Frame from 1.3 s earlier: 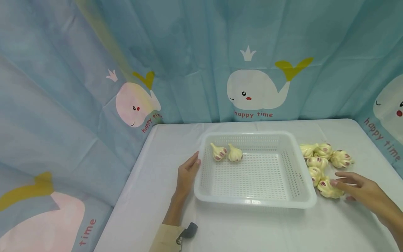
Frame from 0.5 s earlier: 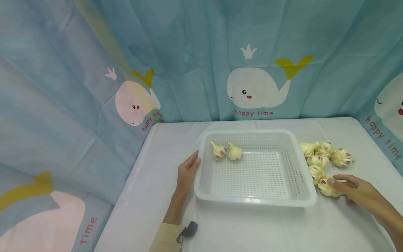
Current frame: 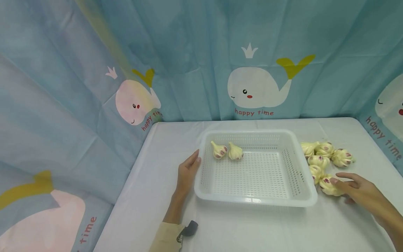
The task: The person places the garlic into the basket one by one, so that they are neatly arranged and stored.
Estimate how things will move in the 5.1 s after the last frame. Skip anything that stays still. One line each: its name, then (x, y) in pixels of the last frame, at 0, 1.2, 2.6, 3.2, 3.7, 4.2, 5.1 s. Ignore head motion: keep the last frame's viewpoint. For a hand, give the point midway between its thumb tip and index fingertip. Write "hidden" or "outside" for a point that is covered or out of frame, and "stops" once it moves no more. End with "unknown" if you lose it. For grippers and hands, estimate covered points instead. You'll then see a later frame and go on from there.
garlic bulb: (331, 185) (338, 169) (324, 150) (314, 144) (307, 138) (297, 130) (285, 122)
right hand: (336, 179) (335, 167) (324, 150) (315, 143) (306, 137) (295, 129) (283, 120)

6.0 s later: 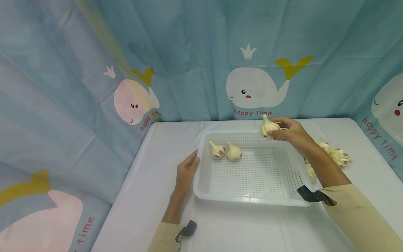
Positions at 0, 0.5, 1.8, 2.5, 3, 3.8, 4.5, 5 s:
garlic bulb: (269, 128) (263, 133) (252, 144) (250, 150) stops
right hand: (266, 126) (260, 132) (250, 146) (248, 152) (248, 154) (251, 151) (257, 141) (271, 136)

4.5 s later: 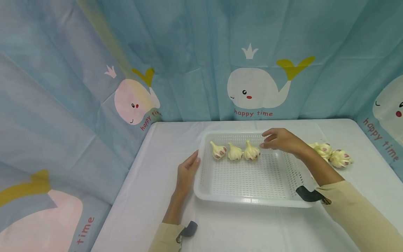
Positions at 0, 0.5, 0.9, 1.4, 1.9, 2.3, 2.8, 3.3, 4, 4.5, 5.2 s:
right hand: (258, 141) (273, 137) (289, 139) (311, 143) (327, 147) (343, 151) (355, 154) (352, 157) (344, 158) (344, 160) (347, 156)

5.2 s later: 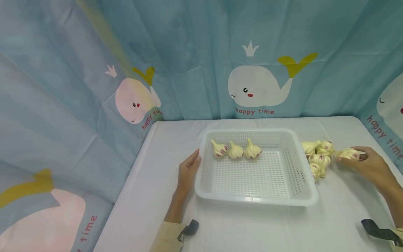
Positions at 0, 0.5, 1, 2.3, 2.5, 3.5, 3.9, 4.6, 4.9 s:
garlic bulb: (349, 155) (350, 152) (348, 149) (333, 145) (329, 144) (313, 134) (305, 132) (293, 127) (287, 127)
right hand: (350, 154) (350, 149) (347, 146) (332, 142) (330, 141) (314, 131) (304, 130) (290, 126) (284, 125)

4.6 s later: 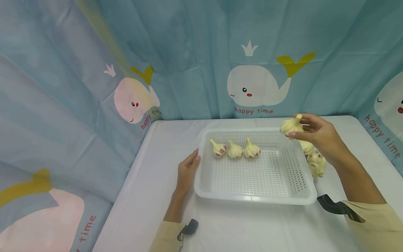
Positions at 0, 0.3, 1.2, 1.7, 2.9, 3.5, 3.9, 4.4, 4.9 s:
garlic bulb: (292, 127) (286, 126) (269, 132) (265, 137) (267, 146) (268, 148) stops
right hand: (289, 125) (282, 124) (266, 127) (261, 134) (262, 142) (263, 143) (262, 146) stops

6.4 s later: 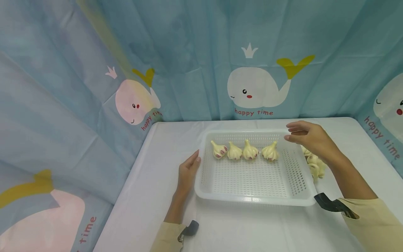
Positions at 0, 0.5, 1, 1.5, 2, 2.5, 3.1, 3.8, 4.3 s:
garlic bulb: (314, 172) (314, 172) (314, 172) (314, 172) (314, 172) (313, 170) (315, 172) (324, 172) (330, 168)
right hand: (284, 131) (302, 136) (314, 147) (314, 157) (313, 164) (309, 168) (313, 171) (320, 171) (328, 166)

